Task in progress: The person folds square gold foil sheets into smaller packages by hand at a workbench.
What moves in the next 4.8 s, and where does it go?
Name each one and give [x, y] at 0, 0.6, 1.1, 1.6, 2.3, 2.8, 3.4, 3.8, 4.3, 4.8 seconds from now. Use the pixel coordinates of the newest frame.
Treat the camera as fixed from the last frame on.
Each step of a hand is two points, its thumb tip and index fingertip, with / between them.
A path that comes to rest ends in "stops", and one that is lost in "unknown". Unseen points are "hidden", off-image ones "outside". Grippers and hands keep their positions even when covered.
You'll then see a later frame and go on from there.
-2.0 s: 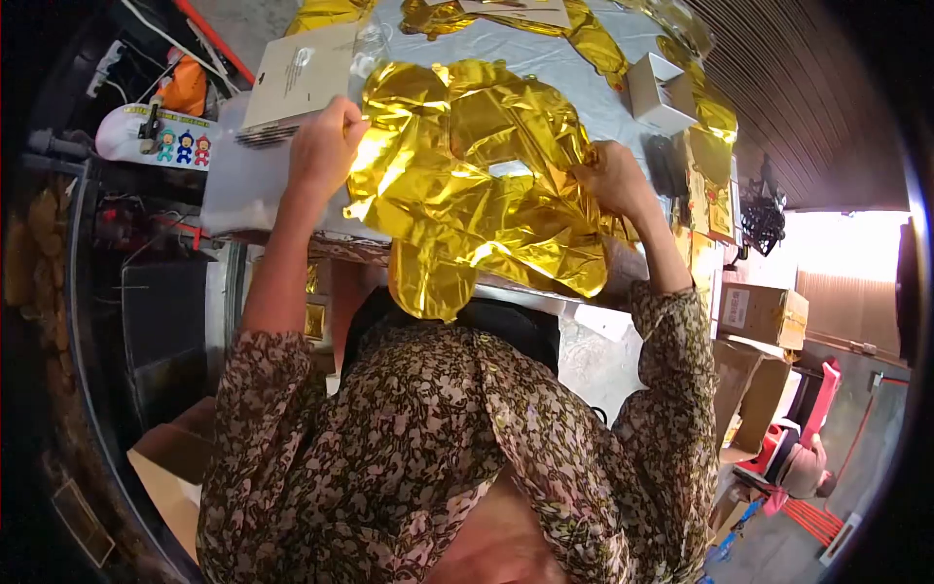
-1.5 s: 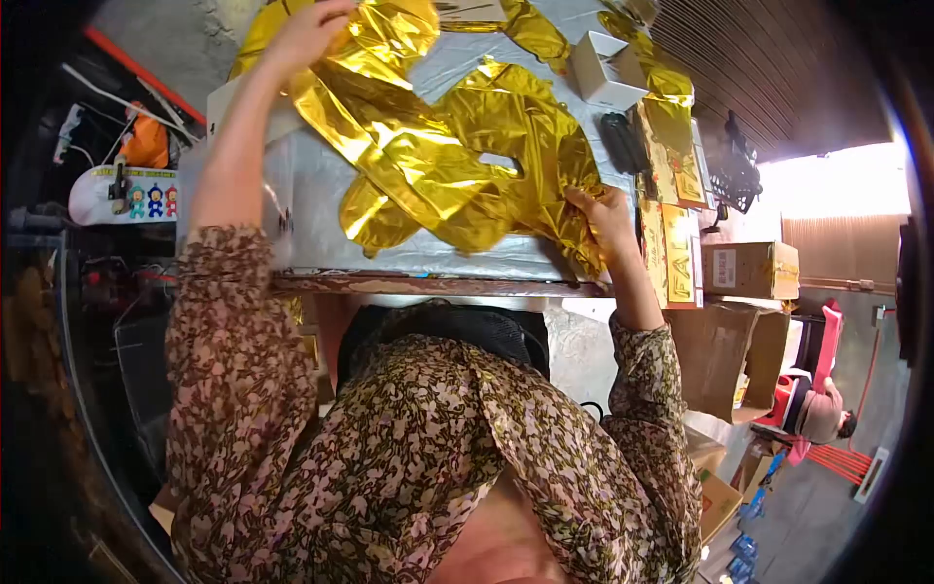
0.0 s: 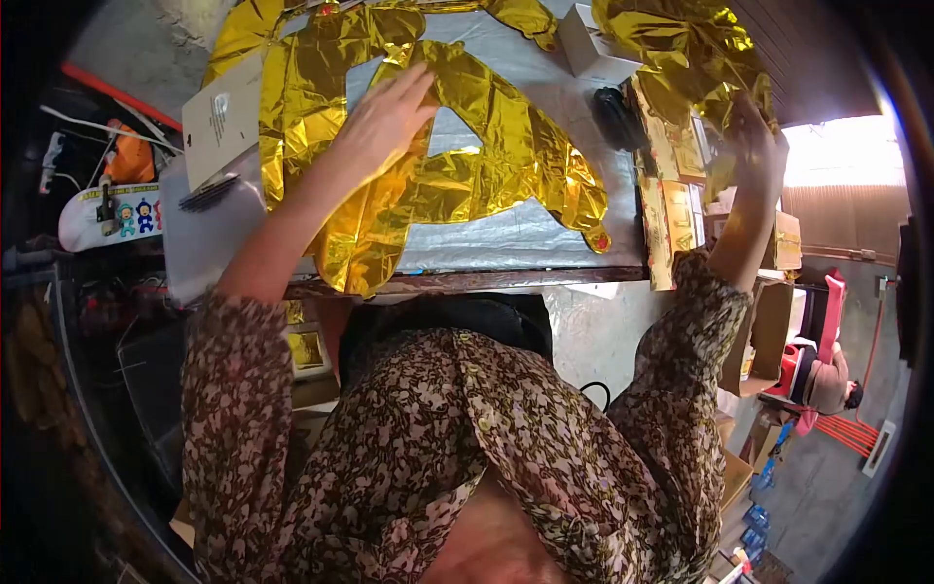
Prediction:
gold foil letter A balloon: [467, 161] [436, 154] [424, 158] [411, 138] [454, 160] stops
gold foil letter L balloon: [306, 102] [306, 102] [309, 116] [312, 33] [395, 147] [398, 128] [407, 122] [414, 126] [407, 131] [400, 144]
gold foil letter F balloon: [686, 58] [661, 145] stops
left hand: [432, 115]/[433, 84] [382, 89]/[370, 59] [273, 134]/[255, 141] outside [341, 159]/[331, 171] [345, 163]/[332, 132] [390, 108]/[387, 68] [423, 95]/[410, 63] stops
right hand: [746, 101]/[735, 105] [688, 146]/[706, 135] [468, 192]/[460, 138] [436, 160]/[436, 109] [484, 63]/[484, 61] [493, 75]/[497, 76] [490, 67]/[494, 71] [491, 64]/[494, 73] [520, 67]/[548, 58] [421, 84]/[424, 56]

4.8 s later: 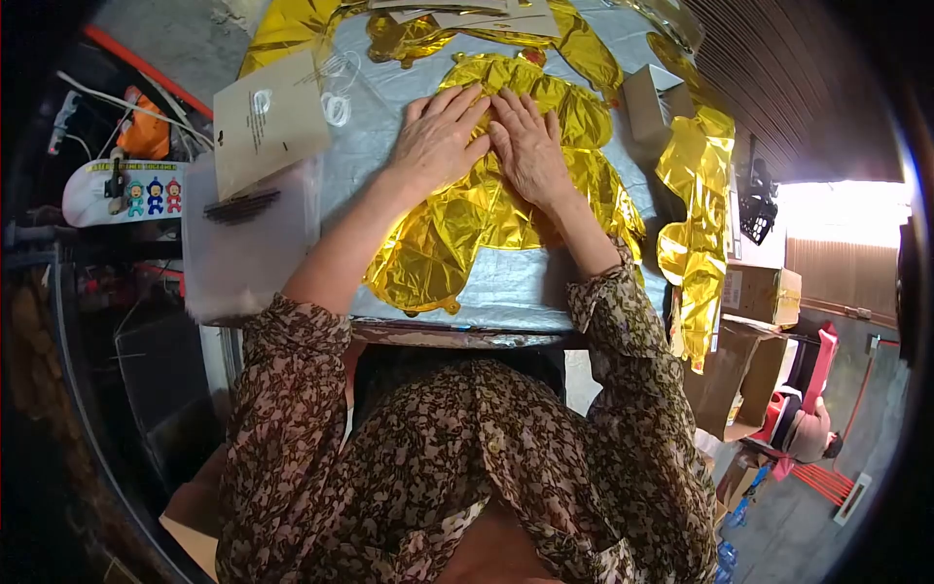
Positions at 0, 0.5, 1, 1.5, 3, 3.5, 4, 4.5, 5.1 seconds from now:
gold foil letter L balloon: [460, 187] [465, 184] [441, 186] [473, 165] [490, 181] stops
gold foil letter F balloon: [698, 222] [698, 222] [698, 222] [698, 222] [697, 224] [705, 210] [667, 187] [566, 197] [547, 189]
left hand: [484, 138]/[481, 98] [460, 202]/[454, 139] [356, 306]/[356, 257] [479, 206]/[474, 148] [514, 191]/[517, 149] [676, 149]/[651, 136] [556, 35]/[545, 38] [480, 86]/[464, 84] [484, 85]/[467, 81]
right hand: [492, 128]/[496, 95] [495, 129]/[495, 95] [492, 128]/[492, 96] [491, 127]/[497, 96] [714, 251]/[721, 269] [721, 254]/[722, 264] [715, 241]/[712, 243] [612, 224]/[629, 223] [573, 155]/[576, 121]

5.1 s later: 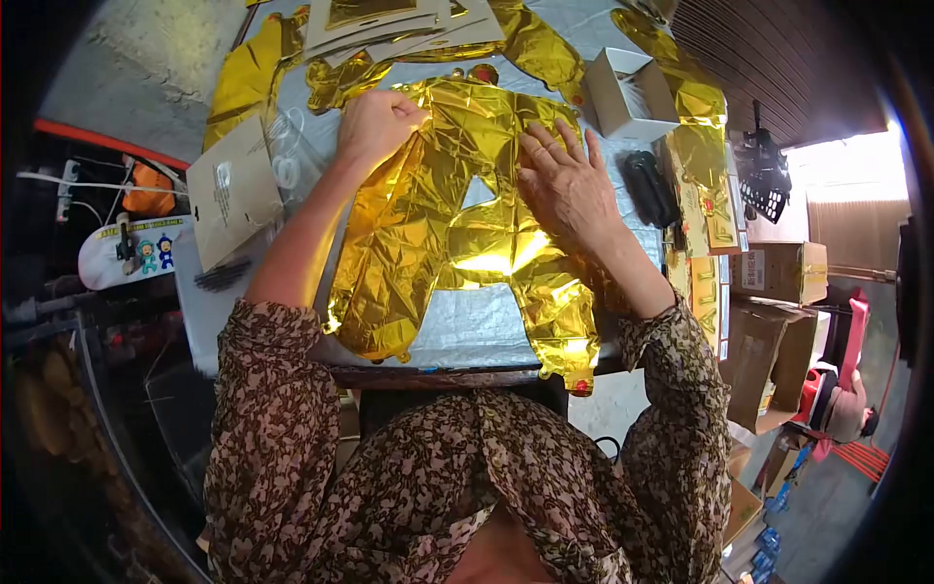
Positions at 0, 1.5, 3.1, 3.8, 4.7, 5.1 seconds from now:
gold foil letter A balloon: hidden hidden [593, 223] [545, 209] [509, 206] [474, 208]
gold foil letter L balloon: [387, 241] [387, 241] [398, 272] [389, 277] [387, 261] [390, 260]
gold foil letter F balloon: [511, 212] [516, 219] [536, 254] [518, 261] [490, 253] [467, 241]
left hand: [425, 115]/[409, 113] [493, 140]/[500, 123] [501, 166]/[520, 121] [497, 164]/[515, 116] [483, 152]/[497, 124] [484, 115]/[492, 102]
right hand: [529, 173]/[526, 134] [514, 168]/[512, 125] [590, 255]/[588, 224] [520, 263]/[513, 219] [500, 200]/[506, 157] [502, 200]/[493, 161]

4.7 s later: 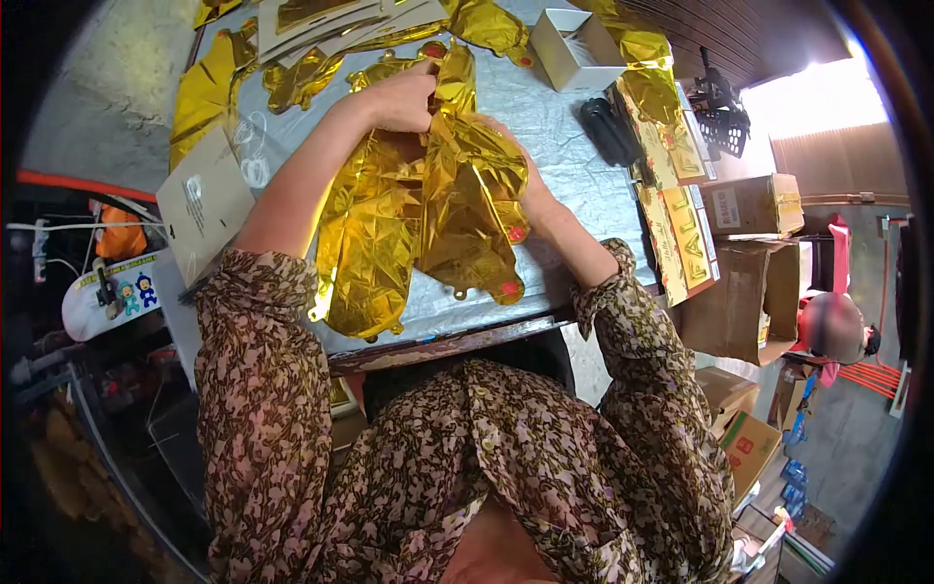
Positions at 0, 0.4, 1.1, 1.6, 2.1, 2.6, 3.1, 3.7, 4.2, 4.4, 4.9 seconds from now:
gold foil letter A balloon: [474, 168] [441, 174] [415, 190] [408, 193] [401, 191] [406, 195] [403, 202] [403, 205] [399, 205] [398, 212] [395, 213]
gold foil letter L balloon: [365, 234] [366, 231] [372, 219] [370, 215] [367, 215] [376, 217] [378, 223] [379, 227] stops
gold foil letter F balloon: [464, 219] [440, 210] [415, 197] [408, 200] [401, 195] [406, 197] [404, 206] [403, 208] [400, 208] [398, 215] [396, 216]
left hand: [441, 121]/[450, 94] [437, 85]/[442, 74] [446, 94]/[424, 50] [447, 97]/[429, 54] [438, 83]/[435, 56] [453, 135]/[452, 109] [453, 132]/[461, 102] stops
right hand: [465, 160]/[464, 120] [467, 160]/[452, 124] [475, 137]/[452, 117] [491, 125]/[468, 101] [480, 122]/[460, 104] [473, 91]/[465, 85] [470, 127]/[470, 116] [468, 184]/[459, 168] [466, 193]/[457, 176] [467, 219]/[455, 201] [458, 243]/[443, 196]

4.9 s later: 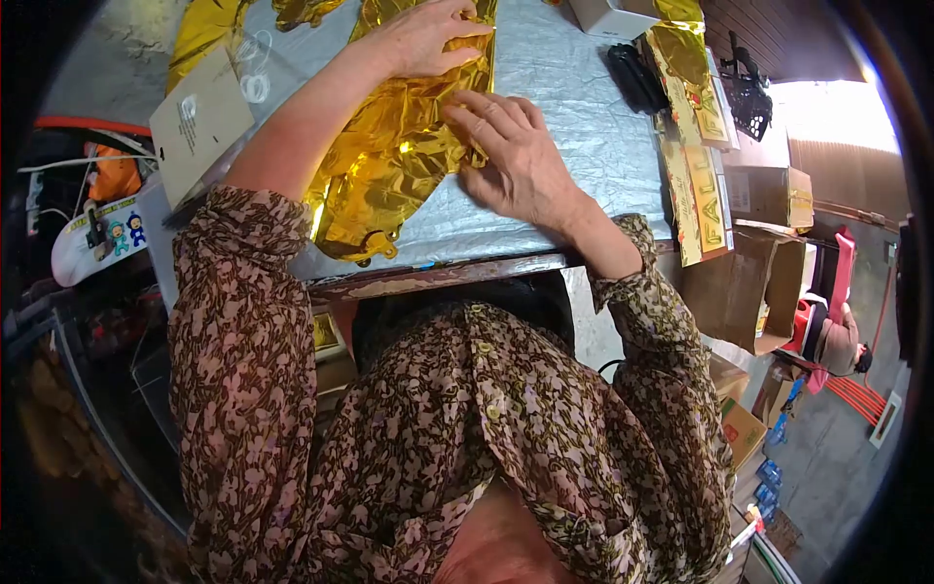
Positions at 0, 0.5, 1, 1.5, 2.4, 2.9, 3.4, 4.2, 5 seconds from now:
gold foil letter L balloon: [379, 146] [381, 148] [380, 147] [384, 146] [387, 142] [388, 153] [390, 148] [393, 124] [393, 145]
left hand: [471, 52]/[488, 28] [470, 53]/[488, 26] [473, 53]/[487, 27] [474, 54]/[489, 28] [468, 44]/[485, 21] [468, 81]/[481, 68] [476, 108]/[484, 68] [476, 116]/[477, 68] [479, 117]/[471, 44]
right hand: [468, 162]/[456, 109] [447, 134]/[460, 88] [443, 133]/[455, 89] [472, 143]/[470, 108] [495, 137]/[468, 101] [522, 136]/[489, 98] [498, 189]/[467, 156] [487, 12]/[491, 9] [494, 53]/[505, 55]

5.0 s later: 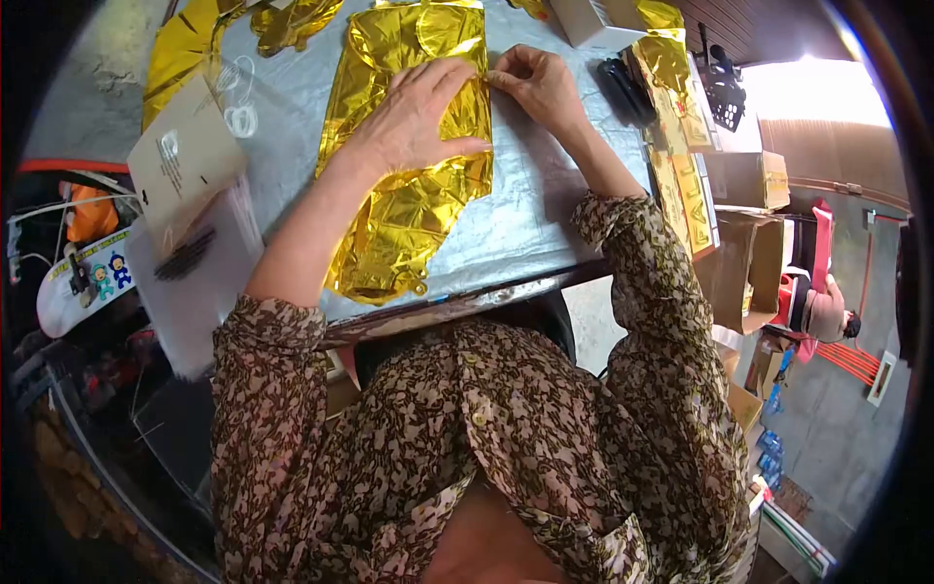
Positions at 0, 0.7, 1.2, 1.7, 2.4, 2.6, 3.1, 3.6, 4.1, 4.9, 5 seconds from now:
gold foil letter A balloon: [412, 161] [409, 155] [408, 146] [402, 145] [403, 149] [414, 149] [432, 140] [414, 151] [415, 151] [442, 128] [444, 128]
gold foil letter L balloon: [394, 175] [393, 171] [390, 166] [389, 158] [391, 163] [402, 162] [424, 148] [404, 163] [405, 162] [435, 134] [437, 134]
gold foil letter F balloon: [412, 164] [409, 159] [408, 149] [403, 148] [404, 152] [416, 152] [433, 143] [415, 154] [416, 154] [443, 132] [445, 132]
left hand: [482, 144]/[471, 68] [482, 146]/[469, 74] [447, 99]/[458, 78] [351, 157]/[304, 158] [371, 146]/[351, 136] [377, 151]/[353, 127] [420, 159]/[407, 130] [368, 139]/[356, 125] [391, 139]/[375, 122] [436, 148]/[419, 125] [439, 148]/[419, 123]
right hand: [490, 74]/[501, 76] [496, 147]/[504, 139] [459, 49]/[442, 47] [433, 101]/[418, 91] [441, 116]/[409, 106] [438, 118]/[410, 105] [437, 113]/[409, 90] [436, 127]/[409, 109] [437, 133]/[408, 122] [446, 107]/[436, 102] [446, 101]/[443, 100]

